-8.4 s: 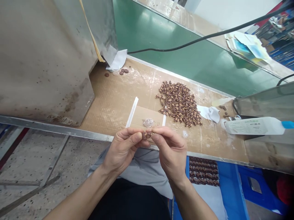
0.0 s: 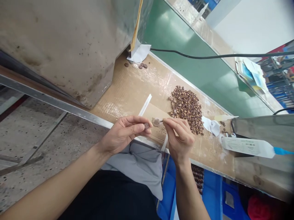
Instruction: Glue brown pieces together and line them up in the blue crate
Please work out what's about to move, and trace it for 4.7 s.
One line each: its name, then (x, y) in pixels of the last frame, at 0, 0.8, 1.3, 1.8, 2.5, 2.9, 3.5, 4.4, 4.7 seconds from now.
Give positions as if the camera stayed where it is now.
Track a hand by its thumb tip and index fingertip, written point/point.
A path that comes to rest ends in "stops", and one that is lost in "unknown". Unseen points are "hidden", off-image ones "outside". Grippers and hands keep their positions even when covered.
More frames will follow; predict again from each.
brown oval shell piece: (147, 126) (146, 125) (147, 125) (147, 125) (146, 125) (154, 127) (157, 129) stops
small brown and gold piece: (161, 121) (161, 121) (162, 119) (161, 119) (162, 119) (179, 123) (163, 128) stops
left hand: (146, 126)/(149, 123) (146, 126)/(149, 121) (146, 126)/(149, 121) (146, 126)/(149, 122) (146, 126)/(150, 121) (153, 127)/(155, 124) (157, 128)/(156, 126) (157, 127)/(157, 125) (159, 127)/(157, 124)
right hand: (167, 123)/(162, 121) (167, 124)/(161, 121) (168, 121)/(163, 119) (167, 121)/(162, 119) (169, 121)/(165, 119) (183, 126)/(184, 123) (166, 130)/(168, 127) stops

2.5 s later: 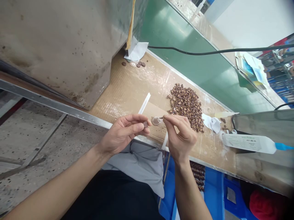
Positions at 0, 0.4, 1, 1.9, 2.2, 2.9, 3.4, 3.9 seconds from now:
brown oval shell piece: (145, 124) (153, 126) (156, 128) (156, 127) (158, 126) (160, 127) (162, 127) (191, 132)
small brown and gold piece: (161, 118) (178, 121) (162, 127) (161, 126) (162, 126) (163, 127) (164, 127) (192, 132)
left hand: (145, 126)/(148, 120) (152, 126)/(154, 123) (156, 127)/(155, 126) (156, 126)/(156, 124) (158, 126)/(156, 123) (161, 126)/(159, 125) (162, 127)/(159, 125) (158, 122)/(160, 125)
right hand: (168, 120)/(164, 118) (182, 124)/(183, 121) (165, 129)/(167, 125) (164, 129)/(166, 126) (165, 129)/(166, 126) (167, 131)/(167, 128) (168, 132)/(169, 128) (196, 135)/(193, 131)

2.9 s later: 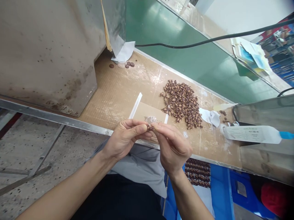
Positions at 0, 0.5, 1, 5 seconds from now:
brown oval shell piece: (149, 128) (151, 128) (186, 129) hidden
small brown and gold piece: (152, 128) (152, 127) (187, 129) hidden
right hand: (157, 131)/(154, 128) (158, 132)/(156, 128) (191, 131)/(188, 128) unknown

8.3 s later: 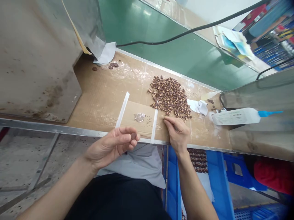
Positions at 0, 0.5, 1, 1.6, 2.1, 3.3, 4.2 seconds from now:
brown oval shell piece: (134, 136) (125, 122) (126, 122) (125, 123) (125, 122) (132, 130) (133, 131)
small brown and gold piece: (164, 119) (150, 116) (139, 118) (138, 118) (138, 117) (138, 127) (137, 130)
left hand: (134, 137)/(137, 133) (125, 122)/(128, 118) (125, 122)/(129, 119) (125, 123)/(129, 119) (126, 123)/(128, 119) (132, 128)/(133, 127) (132, 129)/(132, 127)
right hand: (168, 120)/(165, 118) (155, 118)/(152, 115) (145, 118)/(139, 117) (145, 118)/(138, 118) (146, 117)/(138, 116) (142, 128)/(142, 123) (142, 131)/(139, 128)

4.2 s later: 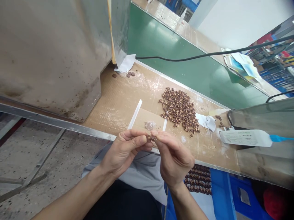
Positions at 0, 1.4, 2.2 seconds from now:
brown oval shell piece: (149, 139) (180, 130) (179, 131)
small brown and gold piece: (153, 139) (181, 130) (180, 131)
left hand: (149, 137)/(147, 135) (146, 135)/(146, 131) (153, 142)/(152, 138)
right hand: (157, 140)/(158, 137) (184, 133)/(182, 129) (183, 137)/(181, 133)

